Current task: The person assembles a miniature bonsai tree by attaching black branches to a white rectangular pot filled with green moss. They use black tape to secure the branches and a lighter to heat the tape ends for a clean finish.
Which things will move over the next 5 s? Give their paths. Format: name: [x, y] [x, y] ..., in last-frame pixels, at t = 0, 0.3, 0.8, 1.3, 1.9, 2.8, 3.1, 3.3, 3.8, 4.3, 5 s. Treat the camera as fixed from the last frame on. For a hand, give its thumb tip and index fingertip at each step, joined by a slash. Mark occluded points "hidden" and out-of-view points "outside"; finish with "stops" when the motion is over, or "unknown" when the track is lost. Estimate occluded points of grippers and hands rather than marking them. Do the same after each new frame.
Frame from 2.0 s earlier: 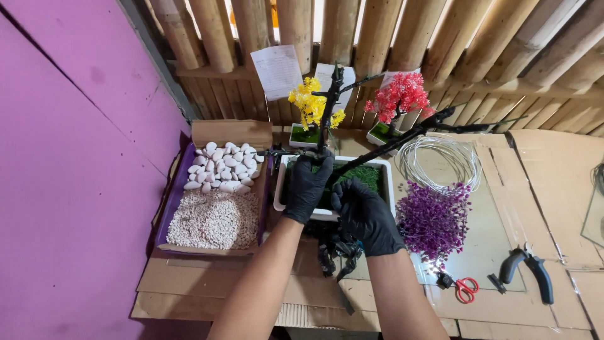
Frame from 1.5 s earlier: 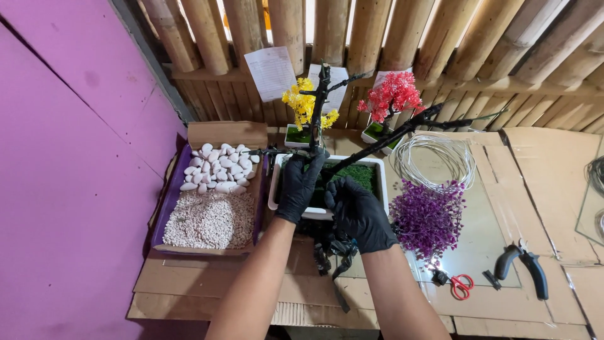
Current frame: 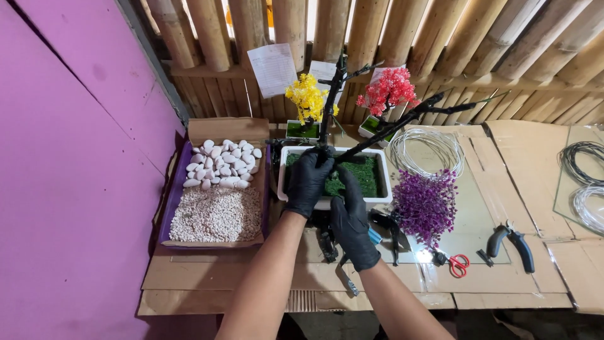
blue lighter: [374, 236] [374, 236] [374, 236] [374, 236] [374, 236] [374, 236] [374, 236] [374, 236] [374, 236] [375, 230] [364, 213]
left hand: [333, 158]/[332, 155] [332, 156]/[331, 153] [320, 160]/[322, 147] [314, 159]/[317, 158] [325, 166]/[324, 168] [325, 171]/[324, 180] [335, 154]/[333, 149] [339, 159]/[336, 153] [338, 159]/[336, 154] [336, 158]/[333, 154] [333, 157]/[330, 155]
right hand: [336, 198]/[341, 169] [331, 183]/[336, 152] [336, 175]/[333, 145] [332, 176]/[330, 145] [338, 167]/[337, 164] [333, 168]/[328, 170] [333, 165]/[328, 166] [337, 163]/[335, 166] [399, 216]/[395, 207] [379, 241]/[379, 226] [363, 206]/[358, 198]

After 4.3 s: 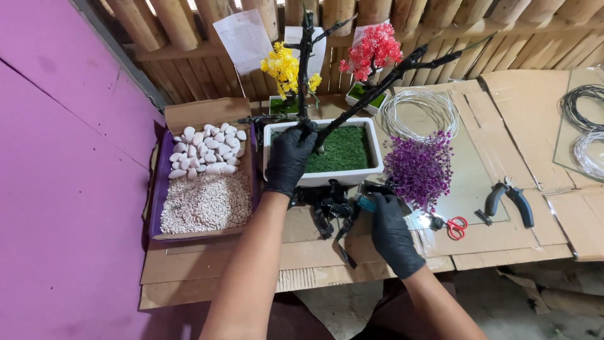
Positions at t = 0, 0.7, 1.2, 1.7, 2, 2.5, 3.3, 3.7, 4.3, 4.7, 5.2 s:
blue lighter: [366, 203] [349, 189] [340, 148] [321, 139] [322, 136] [339, 145] [335, 142] [334, 138] [330, 137] [329, 138] [349, 142]
right hand: [371, 214]/[371, 198] [347, 182]/[342, 173] [322, 142]/[338, 149] [322, 134]/[317, 126] [326, 135]/[322, 125] [329, 153]/[332, 144] [323, 140]/[333, 150] [326, 138]/[339, 139] [320, 140]/[335, 140] [320, 140]/[334, 141] [331, 146]/[347, 136]

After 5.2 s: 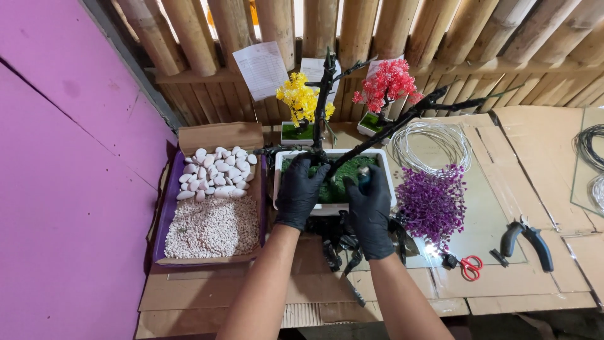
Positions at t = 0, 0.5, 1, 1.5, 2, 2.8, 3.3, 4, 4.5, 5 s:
blue lighter: [363, 177] [353, 203] [358, 193] [341, 172] [351, 181] [349, 178] [355, 183] [352, 179] [351, 170] [342, 169]
left hand: [328, 161]/[321, 155] [327, 167]/[326, 163] [329, 164]/[325, 161] [307, 169]/[311, 159] [315, 166]/[320, 155] [305, 163]/[310, 156] [301, 164]/[305, 151] [300, 162]/[305, 148] [296, 163]/[299, 152] [295, 161]/[301, 152]
right hand: [345, 179]/[362, 170] [342, 200]/[336, 197] [341, 184]/[339, 178] [324, 178]/[333, 159] [341, 185]/[336, 172] [346, 188]/[349, 174] [362, 176]/[343, 172] [335, 164]/[348, 180] [341, 170]/[359, 166] [330, 167]/[355, 165]

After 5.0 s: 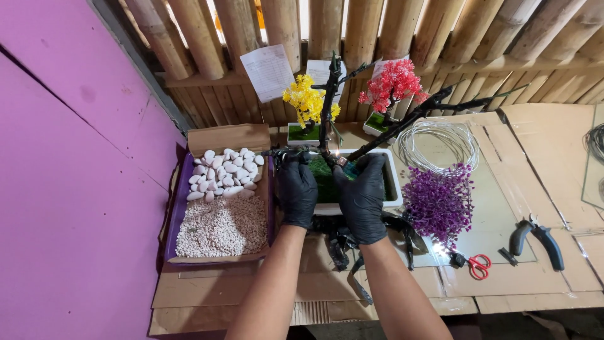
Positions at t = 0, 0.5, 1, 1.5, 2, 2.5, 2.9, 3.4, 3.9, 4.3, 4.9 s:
blue lighter: [347, 167] [345, 164] [358, 174] [355, 184] [353, 183] [347, 172] [349, 167] [343, 161] [336, 170] [330, 182] [328, 177]
left hand: [301, 160]/[306, 151] [301, 160]/[310, 155] [318, 163]/[317, 147] [323, 165]/[314, 152] [335, 153]/[327, 146] [301, 163]/[299, 154] [308, 173]/[305, 162] [308, 172]/[304, 162] [308, 170]/[304, 160] [308, 172]/[304, 163] [307, 176]/[306, 173]
right hand: [336, 165]/[360, 163] [335, 166]/[353, 163] [344, 176]/[365, 163] [354, 193]/[363, 170] [347, 190]/[355, 172] [329, 175]/[337, 165] [333, 164]/[347, 165] [330, 164]/[347, 163] [326, 177]/[342, 164] [322, 192]/[344, 153] [319, 192]/[336, 152]

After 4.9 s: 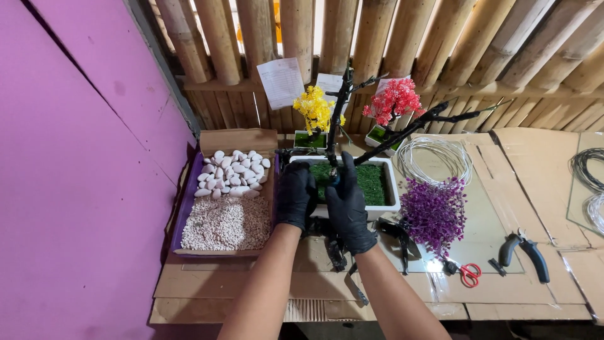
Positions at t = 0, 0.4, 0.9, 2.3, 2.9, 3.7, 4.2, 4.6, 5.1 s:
blue lighter: [334, 177] [333, 174] [328, 173] [341, 174] [346, 187] [377, 250] stops
left hand: [313, 177]/[312, 175] [314, 174]/[311, 167] [326, 181]/[310, 168] [310, 174]/[310, 170] [310, 174]/[308, 167] [313, 175]/[314, 171] [375, 181]/[372, 164] [373, 156]/[373, 151] [367, 160]/[373, 143]
right hand: [326, 190]/[343, 154] [329, 186]/[344, 151] [327, 185]/[340, 147] [329, 181]/[346, 148] [335, 199]/[346, 167] [377, 260]/[382, 240] [382, 259]/[393, 240] [378, 260]/[389, 239] [379, 262]/[386, 241]

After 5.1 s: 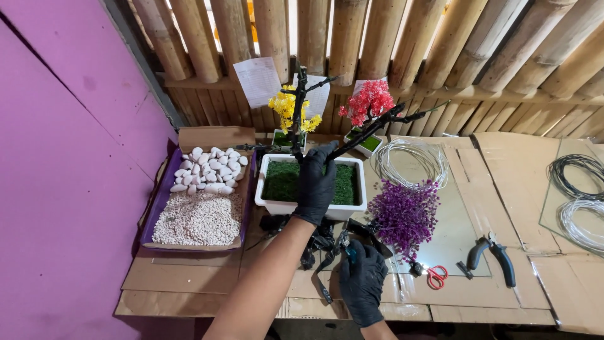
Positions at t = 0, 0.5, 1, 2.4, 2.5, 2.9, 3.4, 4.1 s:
left hand: [331, 159]/[336, 143] [346, 153]/[343, 134] [347, 149]/[352, 148] [366, 125]/[368, 128] [366, 124]/[369, 133] [364, 123]/[360, 135] [381, 114]/[386, 114] [401, 109]/[401, 108]

